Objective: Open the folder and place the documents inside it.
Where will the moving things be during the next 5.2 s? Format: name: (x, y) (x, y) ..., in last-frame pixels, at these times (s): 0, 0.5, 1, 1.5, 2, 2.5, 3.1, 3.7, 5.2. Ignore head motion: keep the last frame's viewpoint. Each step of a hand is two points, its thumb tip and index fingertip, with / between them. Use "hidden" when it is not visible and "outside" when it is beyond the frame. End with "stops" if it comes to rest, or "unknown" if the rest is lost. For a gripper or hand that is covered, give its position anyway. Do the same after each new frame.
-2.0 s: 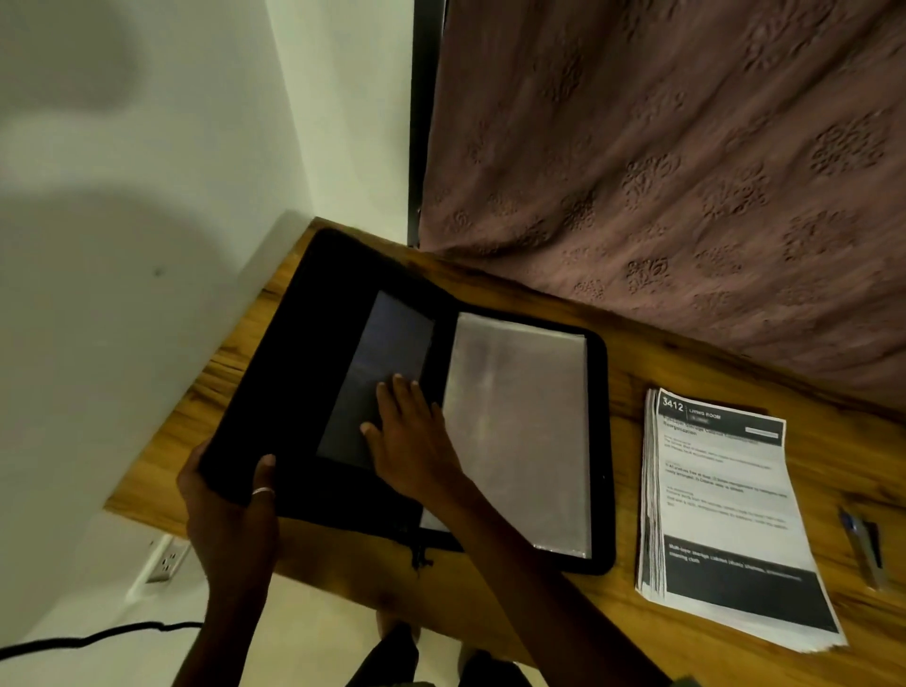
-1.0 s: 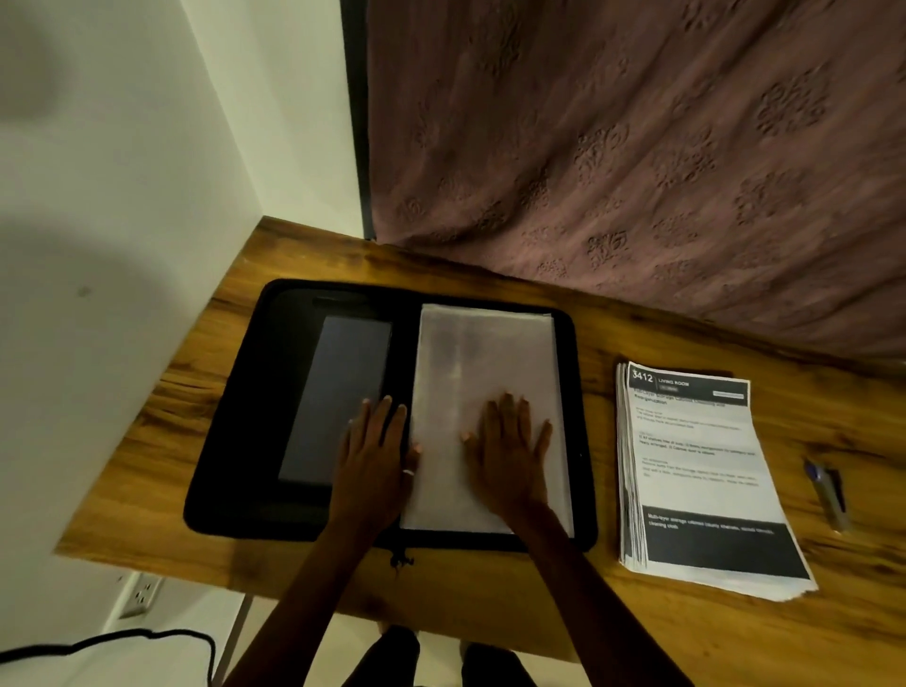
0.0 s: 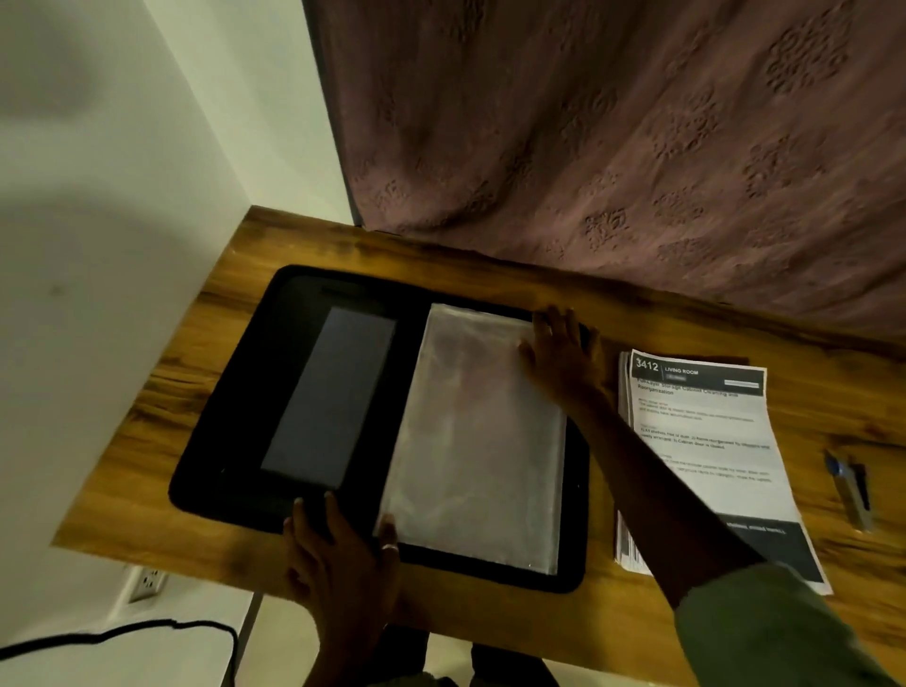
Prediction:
black zip folder with clear sleeves: (396, 414) (392, 408) (431, 397) (449, 403) (446, 409) (449, 412) (456, 407) stops
printed document numbered 3412: (711, 458) (711, 458) (711, 458) (711, 458) (711, 458) (711, 458) (711, 458) (703, 462) (688, 459)
left hand: (397, 534)/(335, 502) (385, 472)/(325, 447) (369, 421)/(339, 371) (387, 402)/(390, 340) (476, 494)/(467, 443) (489, 532)/(480, 480) (659, 444)/(637, 400) (635, 433)/(621, 383) (605, 480)/(597, 450)
right hand: (522, 345)/(538, 314) (529, 367)/(560, 345) (543, 465)/(585, 475) (538, 508)/(580, 526) (526, 498)/(559, 462) (560, 498)/(567, 465) (699, 444)/(716, 411) (656, 400)/(654, 348) (782, 430)/(775, 432)

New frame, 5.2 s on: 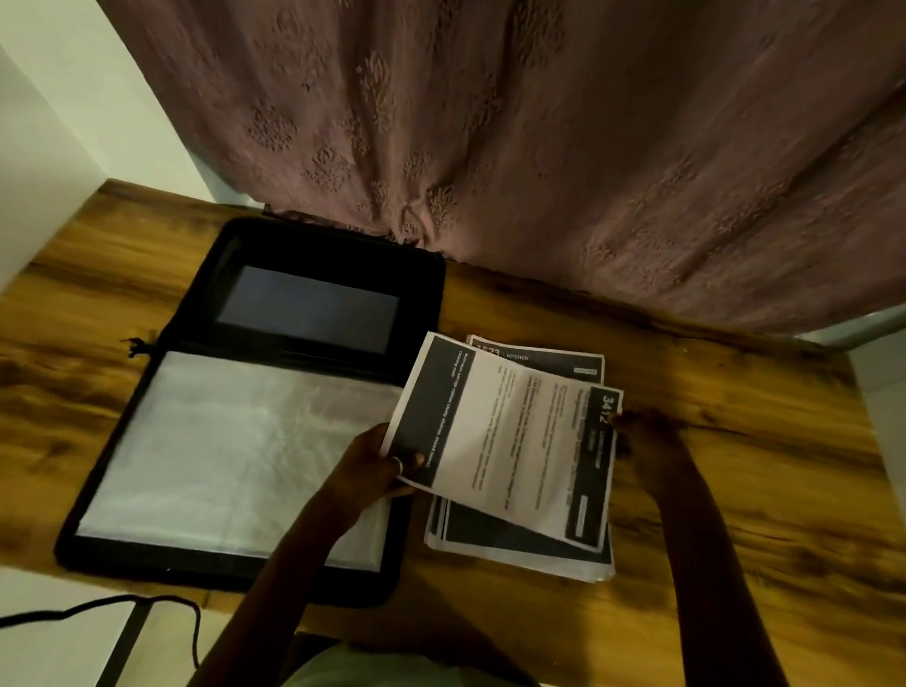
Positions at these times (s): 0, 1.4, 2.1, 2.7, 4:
printed document numbered 3412: (507, 441) (501, 461) (506, 459) (512, 484) (516, 487)
left hand: (417, 459)/(419, 430) (404, 444)/(409, 433) (408, 465)/(406, 439) (417, 484)/(417, 458) (318, 513)/(360, 451)
right hand: (610, 416)/(605, 418) (456, 500)/(446, 465) (444, 489)/(451, 451) (461, 461)/(464, 420) (472, 462)/(477, 424)

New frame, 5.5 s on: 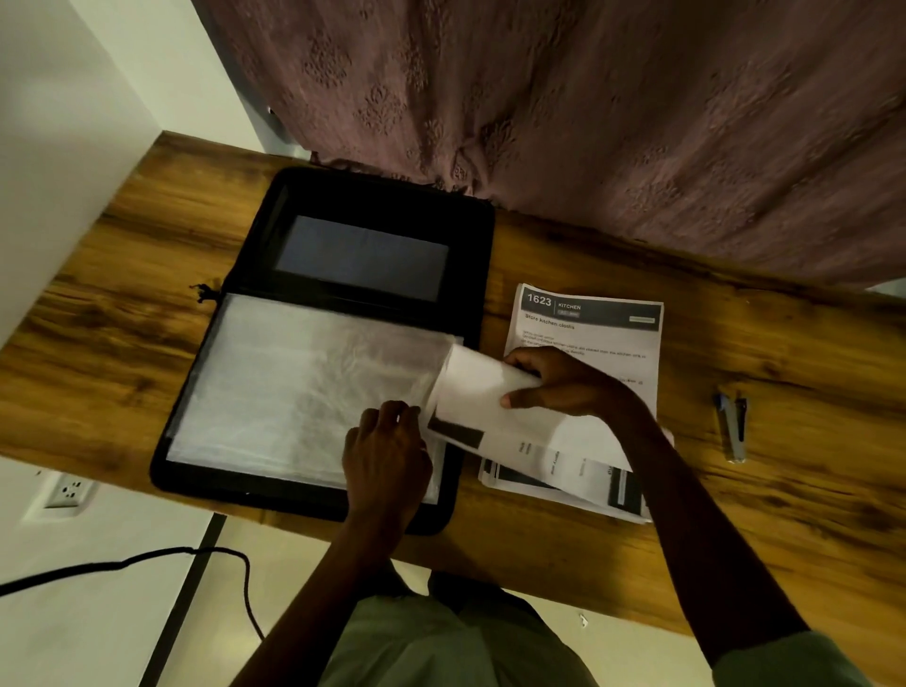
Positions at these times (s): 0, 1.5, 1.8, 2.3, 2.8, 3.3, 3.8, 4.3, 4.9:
printed document numbered 3412: (545, 428) (497, 440) (500, 436) (490, 427) (499, 422) (492, 416) (486, 411) (491, 409) (468, 403)
left hand: (412, 456)/(410, 417) (431, 480)/(420, 421) (434, 482)/(419, 414) (434, 473)/(422, 403) (431, 459)/(433, 404) (437, 470)/(437, 431) (438, 471)/(437, 440) (436, 471)/(433, 441) (435, 478)/(435, 449)
right hand: (501, 405)/(500, 378) (468, 466)/(469, 391) (491, 428)/(478, 388) (464, 349)/(479, 348) (460, 334)/(472, 337) (460, 345)/(484, 314) (523, 351)/(543, 336) (553, 396)/(602, 392) (554, 386)/(561, 372)

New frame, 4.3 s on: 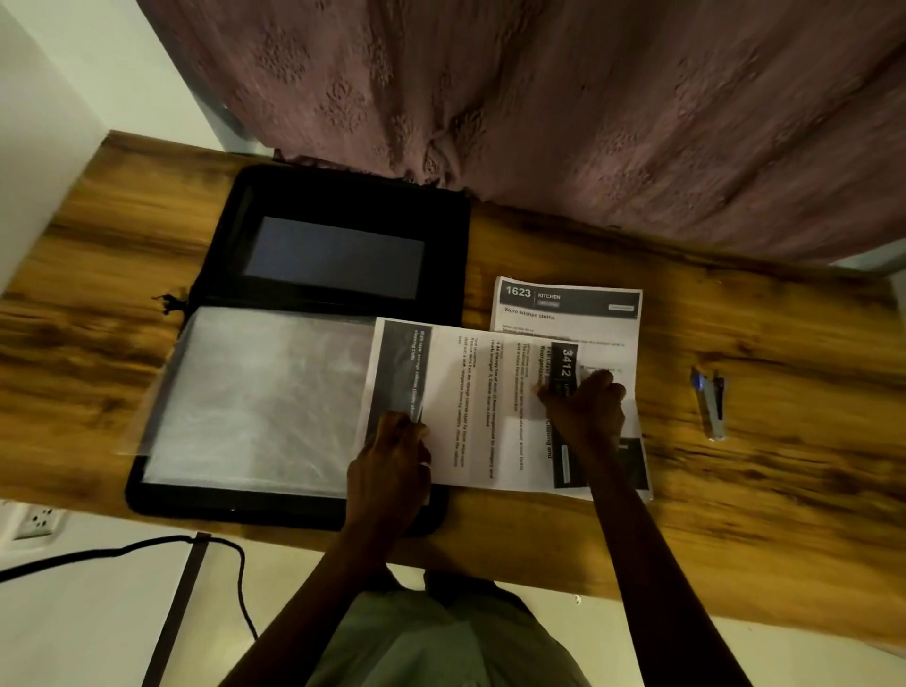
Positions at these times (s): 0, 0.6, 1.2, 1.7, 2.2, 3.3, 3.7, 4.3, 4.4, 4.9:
printed document numbered 3412: (477, 405) (455, 401) (363, 402) (309, 399) (295, 398) (334, 243) (338, 255) stops
printed document numbered 1623: (566, 380) (566, 380) (566, 380) (566, 380) (566, 380) (566, 380) (566, 380) (566, 380) (566, 380) (547, 395)
left hand: (426, 471)/(421, 442) (425, 478)/(423, 449) (427, 479)/(415, 444) (415, 474)/(412, 461) (417, 468)/(408, 449) (359, 428)/(346, 380) (359, 424)/(344, 380) (378, 420)/(353, 376) (397, 424)/(372, 375) (487, 421)/(476, 387)
right hand: (538, 387)/(586, 380) (539, 378)/(545, 363) (469, 388)/(471, 387) (422, 391)/(423, 388) (422, 414)/(422, 368) (424, 230)/(431, 243) (423, 239)/(453, 223) (483, 336)/(502, 311) (513, 357)/(534, 334) (525, 397)/(560, 369)

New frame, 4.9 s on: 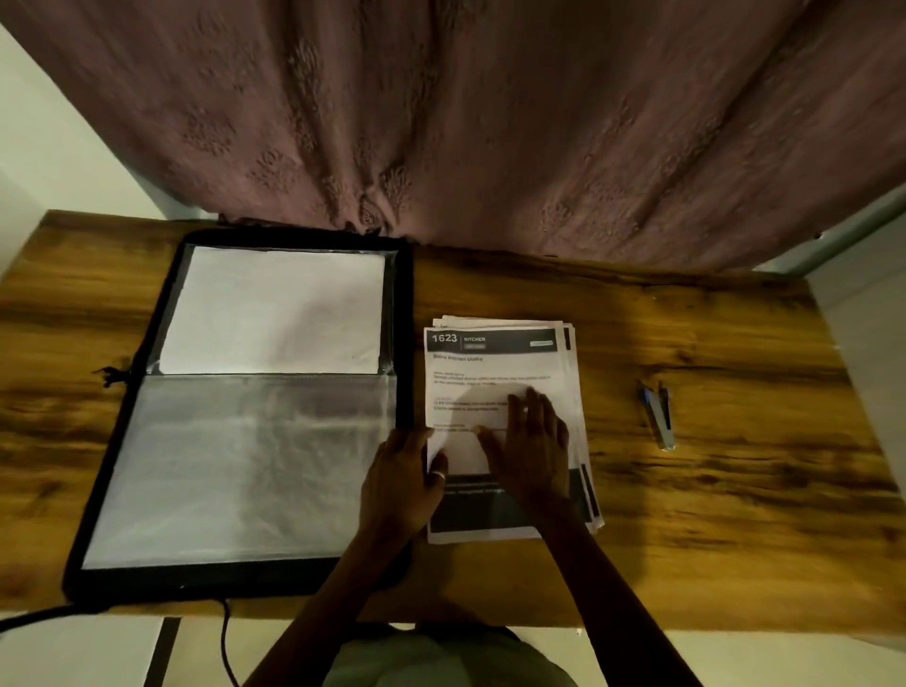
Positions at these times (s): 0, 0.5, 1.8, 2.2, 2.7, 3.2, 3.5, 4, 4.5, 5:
printed document numbered 1623: (501, 425) (497, 426) (501, 415) (484, 399) (461, 402) (456, 414) (454, 428) (464, 438) (463, 444) (478, 460)
left hand: (442, 459)/(430, 425) (437, 442)/(425, 427) (444, 392)/(437, 379) (428, 403)/(419, 392) (375, 410)/(370, 386) (372, 420)/(369, 386) (363, 418)/(368, 393) (354, 438)/(369, 430) (354, 427)/(356, 402) (385, 494)/(388, 493)
right hand: (479, 429)/(512, 397) (479, 426)/(502, 402) (470, 326)/(463, 317) (509, 313)/(506, 313) (530, 370)/(525, 359) (534, 375)/(533, 354) (541, 372)/(544, 374) (564, 387)/(540, 378) (437, 427)/(408, 403) (454, 417)/(427, 380)

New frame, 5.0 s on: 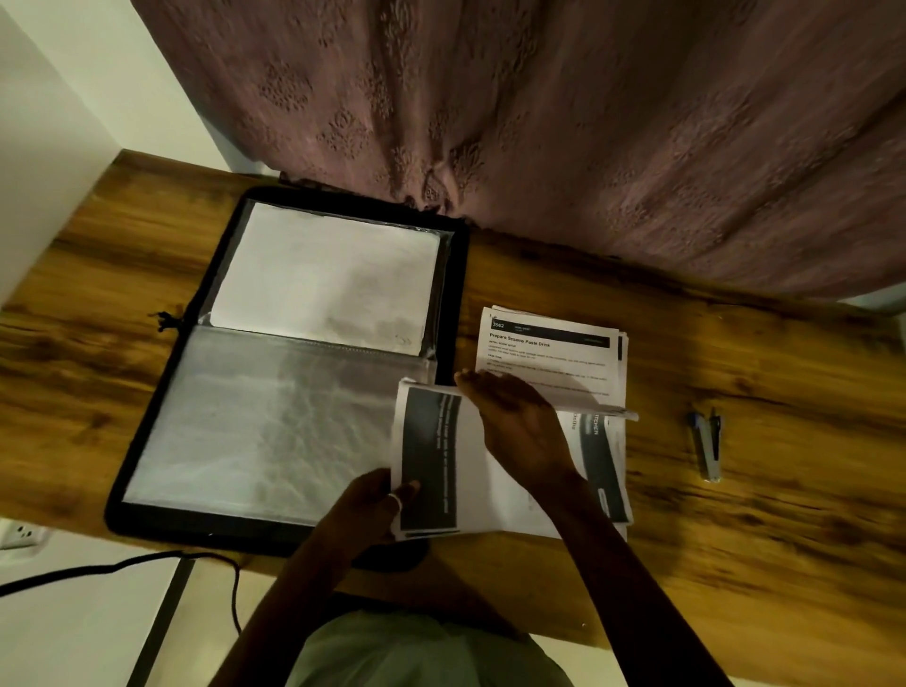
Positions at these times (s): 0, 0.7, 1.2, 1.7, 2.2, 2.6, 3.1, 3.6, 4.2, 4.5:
printed document numbered 1623: (510, 460) (511, 436) (507, 437) (522, 447) (538, 445) (539, 444) (541, 442) (515, 448) (492, 444) (489, 442)
left hand: (413, 480)/(416, 479) (402, 435)/(405, 416) (415, 440)/(407, 423) (434, 445)/(430, 427) (401, 495)/(372, 453) (372, 475)/(374, 446) (390, 468)/(389, 441) (376, 464)/(380, 433) (389, 510)/(398, 453) (409, 506)/(407, 452)
right hand: (492, 413)/(471, 372) (480, 450)/(466, 437) (474, 456)/(465, 432) (474, 444)/(476, 392) (498, 431)/(497, 375) (501, 427)/(502, 371) (503, 424)/(504, 370) (470, 448)/(463, 405) (425, 420)/(432, 389) (446, 405)/(450, 378)

